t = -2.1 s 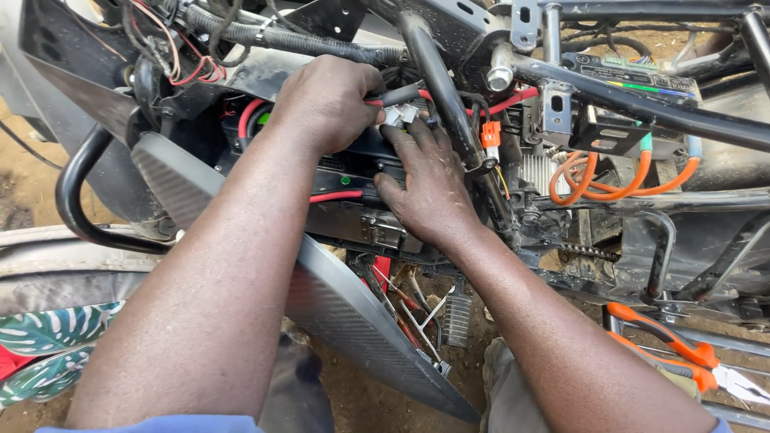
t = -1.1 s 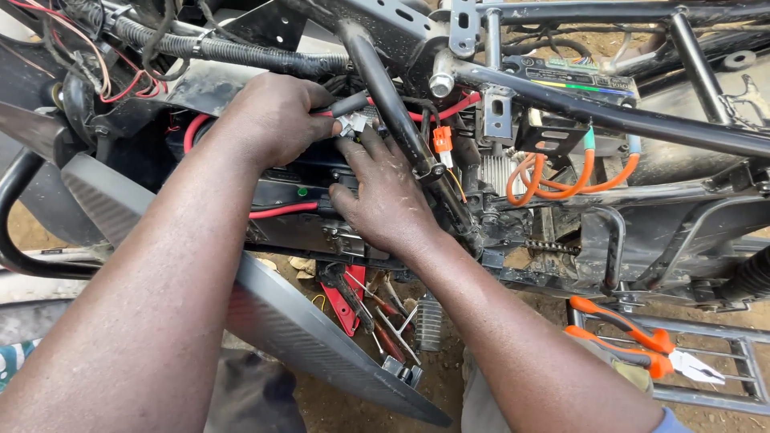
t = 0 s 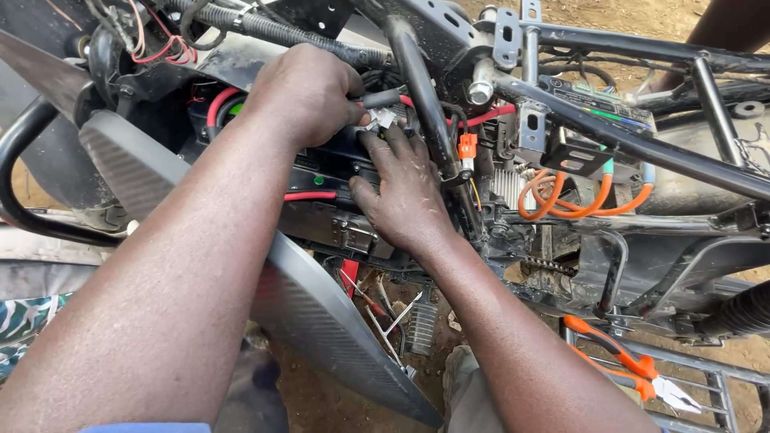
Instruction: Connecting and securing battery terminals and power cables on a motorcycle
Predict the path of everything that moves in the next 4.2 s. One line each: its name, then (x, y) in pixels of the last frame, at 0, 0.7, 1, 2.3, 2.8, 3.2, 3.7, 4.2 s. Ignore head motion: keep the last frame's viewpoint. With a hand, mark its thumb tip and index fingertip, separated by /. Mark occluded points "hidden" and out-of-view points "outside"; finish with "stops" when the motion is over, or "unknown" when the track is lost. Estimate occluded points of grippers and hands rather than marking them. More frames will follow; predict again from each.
black battery pack with metal latches: (319, 174) (326, 154) (311, 154) (303, 176) (306, 184) (313, 221) (269, 173) (320, 173)
left hand: (367, 119)/(360, 103) (356, 120)/(358, 101) (279, 214)/(279, 201) (295, 286)/(292, 212) (298, 267)/(293, 243) (282, 280)/(265, 245) (294, 253)/(305, 215) (378, 259)/(366, 239)
right hand: (356, 181)/(361, 133) (326, 241)/(303, 187) (335, 249)/(306, 196) (487, 216)/(409, 100) (412, 362)/(428, 349) (508, 416)/(520, 414) (331, 278)/(366, 226) (370, 242)/(373, 189)

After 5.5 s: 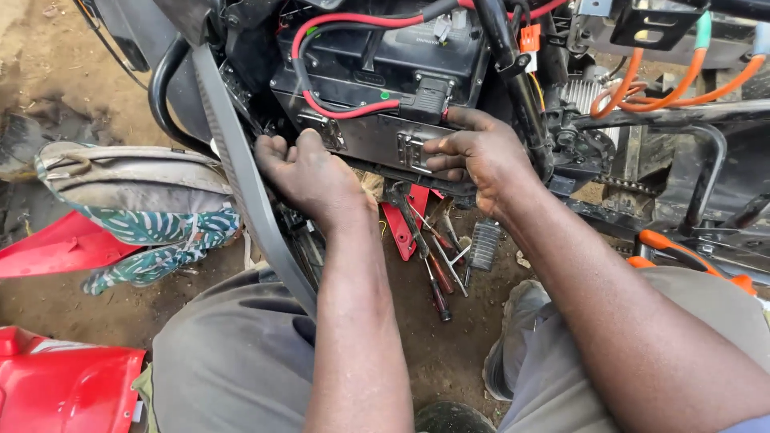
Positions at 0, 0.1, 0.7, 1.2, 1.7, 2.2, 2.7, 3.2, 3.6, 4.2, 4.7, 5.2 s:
black battery pack with metal latches: (379, 90) (375, 90) (377, 88) (371, 80) (377, 77) (376, 77) (371, 74) stops
left hand: (308, 137)/(265, 136) (305, 137)/(260, 135) (342, 116)/(328, 92) (420, 148)/(417, 98) (420, 152)/(417, 101) (423, 150)/(420, 100) (425, 153)/(417, 100) (423, 153)/(418, 100) (427, 153)/(419, 100) (433, 155)/(434, 73) (438, 117)/(425, 54) (460, 123)/(451, 65)
right hand: (442, 146)/(447, 115) (442, 150)/(447, 117) (444, 150)/(448, 116) (441, 151)/(443, 112) (432, 156)/(441, 112) (433, 158)/(443, 112) (436, 128)/(437, 72) (434, 140)/(419, 137) (452, 150)/(449, 151) (453, 108)/(450, 104) (440, 90)/(440, 86) (460, 94)/(462, 104)

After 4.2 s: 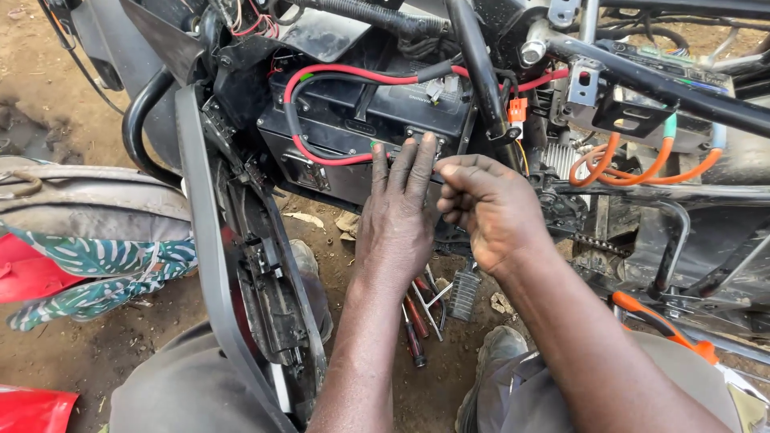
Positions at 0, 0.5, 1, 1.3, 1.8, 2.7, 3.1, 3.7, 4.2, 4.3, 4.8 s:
left hand: (423, 212)/(432, 137) (434, 180)/(428, 125) (454, 186)/(451, 134) (457, 189)/(450, 135) (429, 180)/(441, 137) (452, 177)/(468, 160) (424, 180)/(425, 165) (410, 204)/(405, 154) (411, 205)/(406, 153) (411, 205)/(406, 153) (428, 199)/(407, 152)
right hand: (448, 171)/(444, 165) (440, 160)/(440, 155) (458, 161)/(459, 172) (459, 160)/(460, 171) (434, 185)/(459, 115) (436, 196)/(497, 131) (432, 224)/(440, 160) (438, 238)/(442, 162) (438, 237)/(442, 164) (435, 239)/(443, 164) (569, 161)/(474, 124)

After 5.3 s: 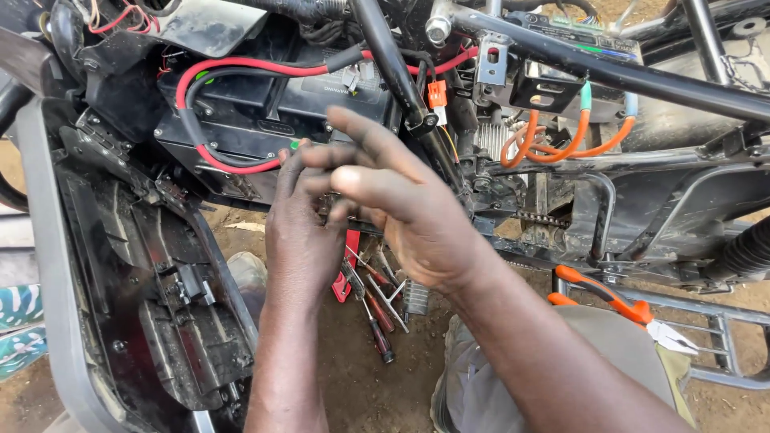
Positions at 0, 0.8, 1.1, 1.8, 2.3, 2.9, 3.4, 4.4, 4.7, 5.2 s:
left hand: (344, 198)/(347, 183) (330, 220)/(319, 151) (329, 221)/(321, 151) (333, 214)/(321, 149) (335, 209)/(322, 149) (313, 221)/(320, 152) (316, 220)/(322, 151) (327, 214)/(322, 149) stops
right hand: (344, 184)/(327, 118) (336, 214)/(337, 220) (335, 215)/(342, 224) (336, 213)/(344, 225) (337, 215)/(345, 226) (369, 150)/(360, 143) (366, 154)/(360, 153) (345, 192)/(352, 165) (345, 195)/(349, 166) (357, 187)/(364, 137)

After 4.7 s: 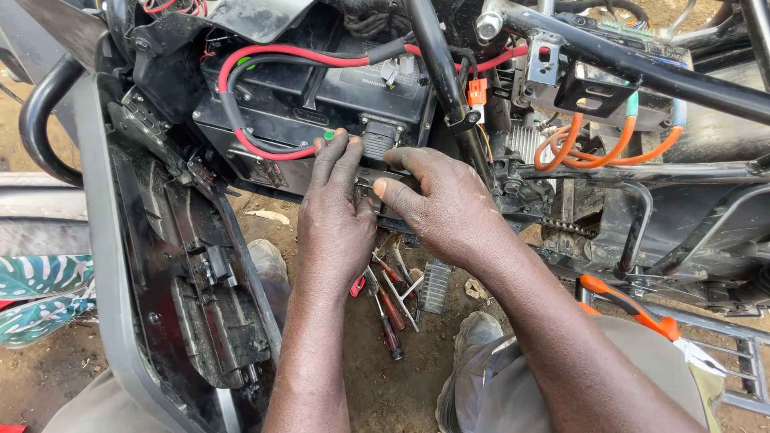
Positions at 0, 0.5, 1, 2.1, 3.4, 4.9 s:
right hand: (381, 186)/(385, 158) (394, 179)/(402, 130) (377, 197)/(378, 164) (377, 173)/(385, 145) (403, 190)/(398, 158) (361, 203)/(371, 149)

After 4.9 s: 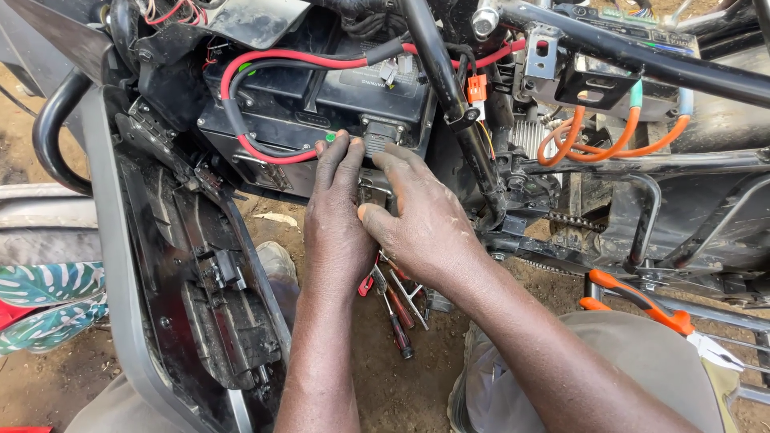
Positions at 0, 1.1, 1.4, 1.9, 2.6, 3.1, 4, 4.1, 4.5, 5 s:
red and black power cable with plug: (236, 67) (236, 67) (236, 67) (236, 62) (246, 67) (244, 82) (247, 69) (249, 73) (247, 74) (240, 69)
left hand: (373, 206)/(360, 143) (372, 203)/(362, 144) (373, 206)/(362, 142) (400, 172)/(366, 138) (412, 161)/(371, 154) (416, 150)/(369, 154) (420, 153)/(368, 157) (419, 153)/(371, 158) (415, 161)/(370, 161) (395, 164)/(355, 157)
right hand: (362, 205)/(372, 150) (387, 194)/(379, 187) (402, 191)/(383, 141) (424, 246)/(429, 254) (427, 211)/(432, 156) (407, 227)/(422, 151) (407, 235)/(421, 156) (411, 234)/(422, 155) (403, 238)/(422, 166) (412, 180)/(424, 174)

